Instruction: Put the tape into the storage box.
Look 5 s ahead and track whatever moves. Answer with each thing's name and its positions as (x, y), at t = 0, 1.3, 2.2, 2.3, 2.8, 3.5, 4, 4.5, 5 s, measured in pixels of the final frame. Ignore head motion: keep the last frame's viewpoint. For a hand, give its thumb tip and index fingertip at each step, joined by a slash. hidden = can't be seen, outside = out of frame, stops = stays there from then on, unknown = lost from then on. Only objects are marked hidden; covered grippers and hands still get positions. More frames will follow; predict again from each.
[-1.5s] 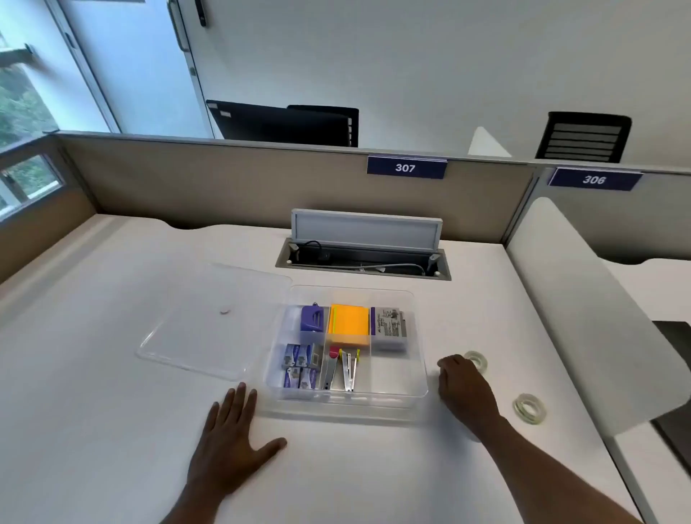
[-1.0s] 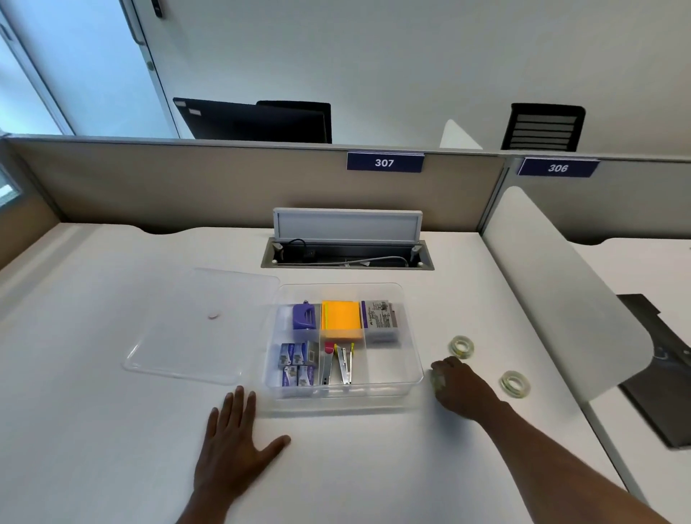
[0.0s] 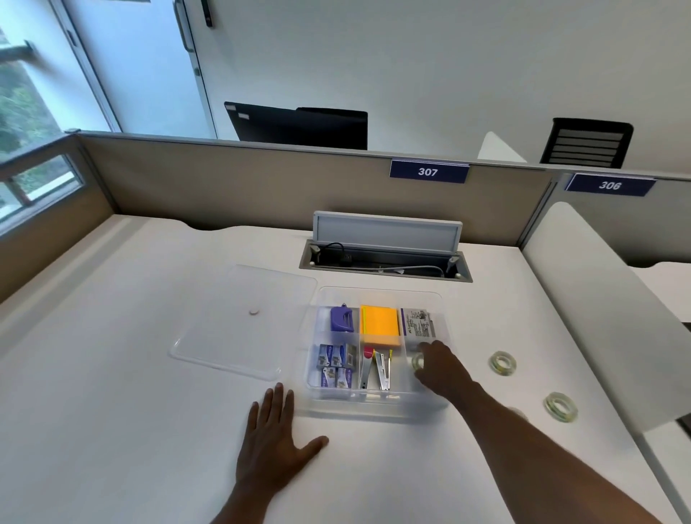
clear tape roll: (517, 415) hidden (423, 368) (420, 368) (428, 375) stops
clear tape roll: (502, 363) (502, 363) (502, 363) (502, 363) (502, 363) (486, 375) (441, 350) (422, 382) (422, 382)
right hand: (421, 362)/(418, 348) (500, 415)/(511, 416) (425, 375)/(418, 357) (422, 373)/(420, 353) (500, 366)/(509, 355) (495, 374)/(493, 371) (440, 364)/(433, 340) (462, 351)/(460, 338) (532, 410)/(541, 404)

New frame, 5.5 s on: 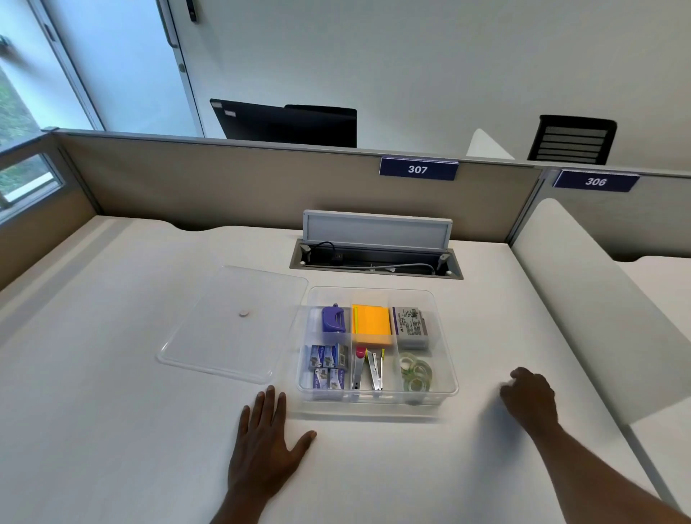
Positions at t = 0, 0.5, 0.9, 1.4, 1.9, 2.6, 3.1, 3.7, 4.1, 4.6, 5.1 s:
clear tape roll: (509, 384) (425, 347) (412, 360) stops
right hand: (512, 388)/(514, 380) (418, 356)/(417, 338) (429, 350)/(425, 336) (429, 353)/(423, 347) (428, 360)/(428, 352) (416, 367)/(423, 351) (415, 363)/(417, 348) (415, 367)/(421, 352) (416, 362)/(425, 353) (412, 366)/(423, 355) (406, 380)/(420, 366)

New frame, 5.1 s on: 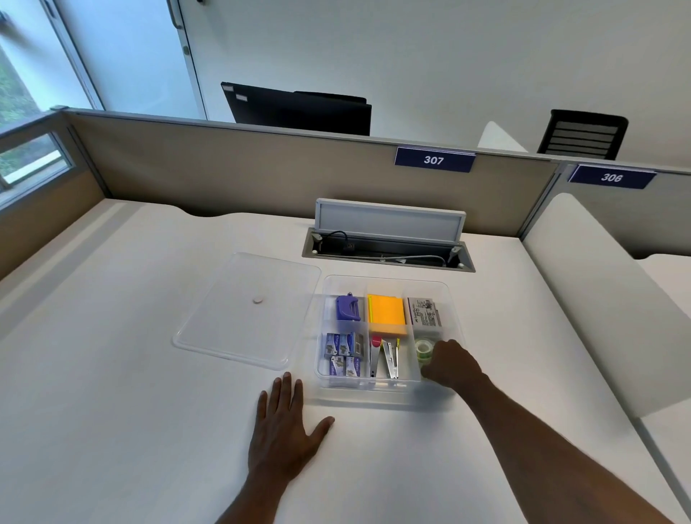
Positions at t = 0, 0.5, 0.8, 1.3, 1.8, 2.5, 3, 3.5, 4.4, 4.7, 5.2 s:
right hand: (422, 369)/(435, 356) (423, 356)/(438, 347) (427, 347)/(438, 340) (426, 352)/(435, 339) (427, 363)/(436, 342) (418, 373)/(429, 339) (423, 371)/(442, 351) (427, 375)/(435, 362) (427, 372)/(433, 359) (425, 373)/(431, 360) (424, 348)/(434, 339)

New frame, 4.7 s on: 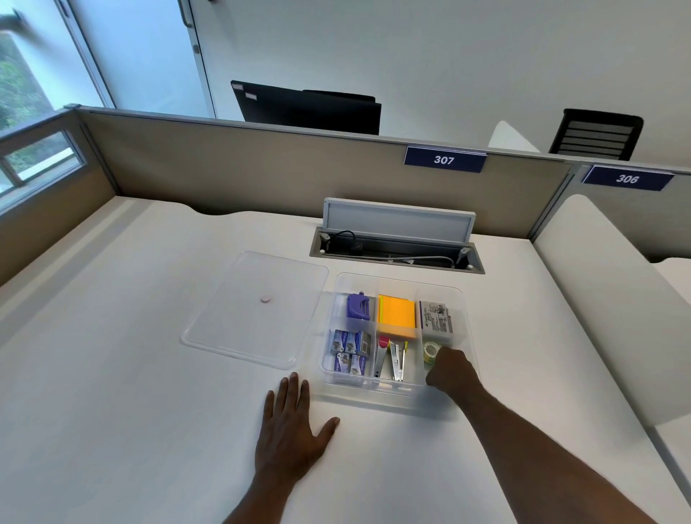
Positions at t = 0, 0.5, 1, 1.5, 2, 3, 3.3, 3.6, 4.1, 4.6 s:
right hand: (433, 376)/(440, 362) (433, 350)/(443, 341) (419, 356)/(436, 344) (423, 350)/(441, 338) (426, 349)/(445, 337) (426, 364)/(442, 352) (436, 380)/(443, 370) (430, 375)/(439, 367) (432, 369)/(441, 362) (444, 361)/(447, 359)

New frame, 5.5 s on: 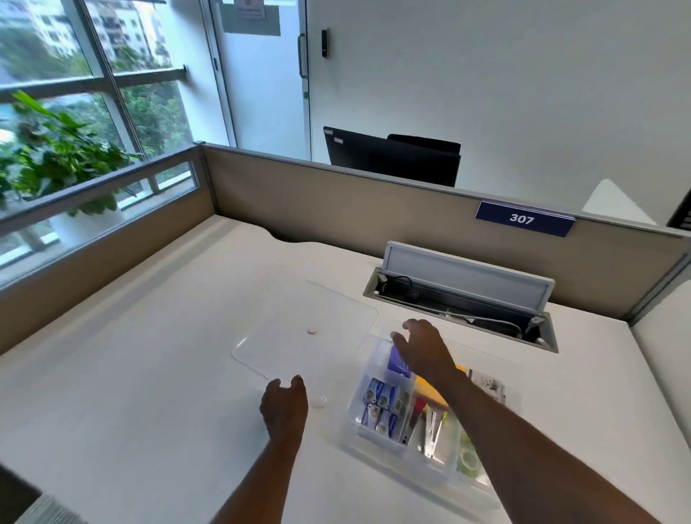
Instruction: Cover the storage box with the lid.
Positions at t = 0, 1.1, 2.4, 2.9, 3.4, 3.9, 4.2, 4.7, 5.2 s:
clear plastic lid: (308, 339) (291, 334) (467, 267) (460, 320) (447, 375) (442, 389) (439, 393) stops
left hand: (293, 379)/(278, 384) (247, 339)/(240, 345) (400, 275)/(409, 265) (412, 351)/(401, 298) (374, 350)/(373, 349) (370, 381)/(368, 364) (364, 390)/(359, 365) (356, 391)/(357, 368) (354, 389)/(356, 375)
right hand: (395, 331)/(404, 327) (343, 336)/(342, 337) (561, 303)/(513, 302) (541, 365)/(537, 357) (531, 411)/(536, 426) (531, 426)/(533, 445) (527, 430)/(525, 446) (526, 435)/(518, 445) (525, 442)/(514, 450)

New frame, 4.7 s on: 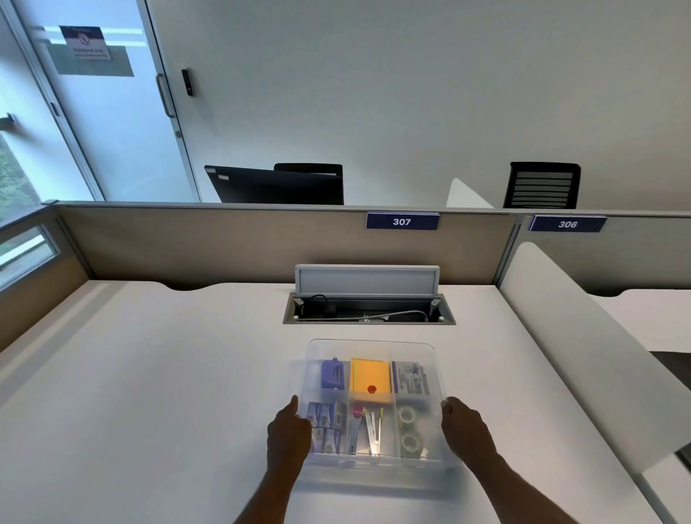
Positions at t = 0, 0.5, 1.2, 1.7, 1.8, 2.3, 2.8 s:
left hand: (297, 421)/(293, 397) (294, 420)/(293, 405) (309, 370)/(300, 371) (308, 348)/(303, 344) (308, 347)/(305, 341) (306, 348)/(305, 343) (320, 346)/(308, 333)
right hand: (447, 401)/(445, 412) (449, 408)/(443, 418) (445, 371)/(444, 379) (428, 351)/(425, 337) (427, 345)/(424, 335) (425, 346)/(427, 338) (426, 356)/(433, 349)

